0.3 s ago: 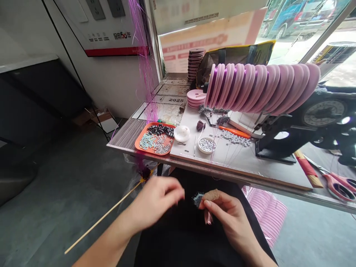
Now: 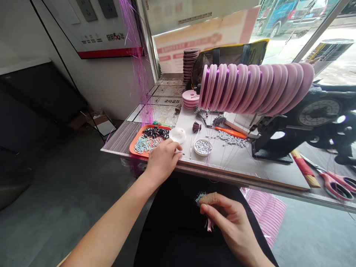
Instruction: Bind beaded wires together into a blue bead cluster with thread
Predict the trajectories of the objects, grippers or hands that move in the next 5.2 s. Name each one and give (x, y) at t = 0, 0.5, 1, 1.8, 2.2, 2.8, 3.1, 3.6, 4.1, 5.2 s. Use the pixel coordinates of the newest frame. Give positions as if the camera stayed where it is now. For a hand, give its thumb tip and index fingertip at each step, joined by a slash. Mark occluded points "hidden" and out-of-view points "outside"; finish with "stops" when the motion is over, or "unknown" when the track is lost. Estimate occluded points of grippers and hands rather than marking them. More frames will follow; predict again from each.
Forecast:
blue bead cluster on wire stems: (201, 199) (197, 201) hidden hidden (185, 231) (185, 231) (186, 231) hidden hidden (195, 230)
left hand: (180, 152)/(182, 153) (184, 196)/(179, 199) (181, 215)/(181, 205) (180, 215)/(180, 209) (179, 214)/(178, 209) (180, 216)/(181, 212) (180, 219)/(184, 215) (182, 233)/(186, 233) (184, 240)/(189, 237) (185, 229)/(188, 224)
right hand: (200, 205)/(198, 208) (194, 209)/(192, 216) (184, 226)/(191, 237) (187, 228)/(193, 234) (186, 225)/(192, 237) (186, 227)/(192, 237) (183, 224)/(191, 236) (187, 246)/(196, 257) (188, 244)/(200, 257) (193, 237)/(193, 235)

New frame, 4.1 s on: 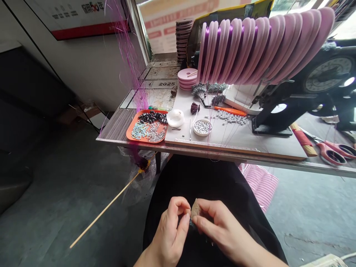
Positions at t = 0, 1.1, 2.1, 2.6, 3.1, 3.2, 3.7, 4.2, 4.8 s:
left hand: (186, 214)/(191, 211) (187, 205)/(189, 201) unknown
right hand: (191, 217)/(203, 227) (195, 211)/(195, 210) unknown

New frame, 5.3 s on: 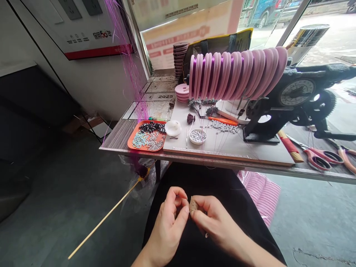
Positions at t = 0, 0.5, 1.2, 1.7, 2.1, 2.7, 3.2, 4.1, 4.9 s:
blue bead cluster on wire stems: hidden hidden (196, 227) (197, 220) (196, 213) (187, 185) (178, 185) (156, 177) (147, 126)
left hand: (187, 205)/(186, 201) (190, 221)/(191, 219) (193, 231)/(193, 230) (189, 228)/(189, 225) (191, 223)/(193, 219) (185, 201)/(189, 205) (184, 197)/(185, 191) (167, 189)/(169, 179) (147, 131)/(149, 133)
right hand: (193, 215)/(201, 222) (197, 232)/(200, 240) (198, 237)/(209, 249) (198, 236)/(200, 245) (197, 226)/(197, 235) (191, 199)/(189, 205) (197, 205)/(191, 206) (233, 126)/(223, 131) (172, 211)/(179, 221)

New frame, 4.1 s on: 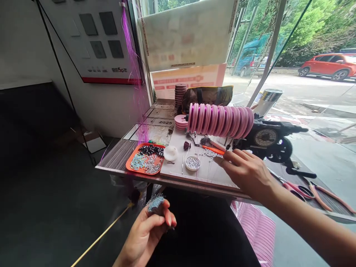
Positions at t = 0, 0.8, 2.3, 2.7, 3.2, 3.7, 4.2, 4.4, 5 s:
blue bead cluster on wire stems: (156, 202) (150, 149) (156, 150) (155, 153) (151, 207) (157, 215) stops
black beaded wire sprig: hidden hidden hidden hidden (165, 210) (172, 217) (174, 220) stops
left hand: (166, 216)/(169, 205) (150, 153)/(151, 155) (159, 154)/(156, 155) (159, 157)/(157, 157) (166, 215)/(165, 209) (171, 219)/(173, 212) stops
right hand: (226, 158)/(218, 161) (169, 243)/(175, 256) (178, 234)/(178, 244) (179, 236)/(178, 245) (185, 230)/(175, 222) (185, 233)/(181, 204) (184, 235)/(178, 204) stops

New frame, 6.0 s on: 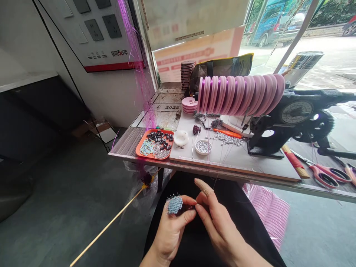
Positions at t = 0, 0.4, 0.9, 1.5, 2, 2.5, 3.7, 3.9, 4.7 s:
blue bead cluster on wire stems: (175, 205) (175, 205) (174, 203) (180, 208) (179, 206) (171, 208) (162, 211) (164, 213) (167, 214)
black beaded wire sprig: (192, 205) (195, 205) (199, 205) (196, 203) (197, 212) (190, 216) (183, 213) (184, 210) (188, 211)
left hand: (195, 211)/(190, 203) (193, 207)/(189, 202) (189, 200)/(187, 206) (196, 204)/(192, 208) (194, 209)/(194, 208) (190, 214)/(191, 212) (180, 209)/(179, 209) (181, 208)/(179, 210) (184, 209)/(183, 211)
right hand: (199, 203)/(194, 182) (202, 208)/(200, 186) (206, 209)/(205, 189) (212, 198)/(207, 183) (225, 223)/(204, 177) outside/(197, 199) (191, 211)/(190, 217) (198, 204)/(198, 214) (197, 205)/(198, 213)

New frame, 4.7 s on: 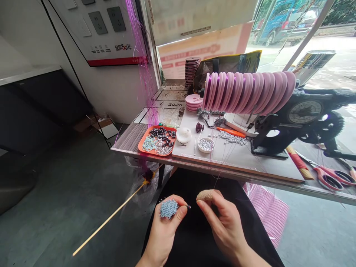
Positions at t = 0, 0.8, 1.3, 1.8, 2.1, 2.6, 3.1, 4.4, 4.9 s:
blue bead cluster on wire stems: (169, 208) (177, 214) (169, 200) (165, 185) (164, 186) (165, 187) (176, 188) (177, 189) (179, 195)
black beaded wire sprig: (189, 207) (194, 206) (191, 204) (189, 201) (189, 199) (193, 199) (195, 194) hidden hidden
left hand: (186, 205)/(184, 206) (197, 211)/(194, 210) (187, 197)/(183, 204) (174, 188)/(176, 183) (175, 187)/(177, 181) (177, 189)/(178, 185) (190, 197)/(191, 190) (191, 195)/(189, 200) (192, 197)/(192, 198)
right hand: (199, 201)/(199, 209) (202, 202)/(196, 194) (197, 209)/(185, 194) (195, 202)/(192, 206) (193, 205)/(188, 208) (200, 197)/(196, 200) (202, 197)/(200, 204) (199, 205)/(194, 208) (200, 199)/(195, 202)

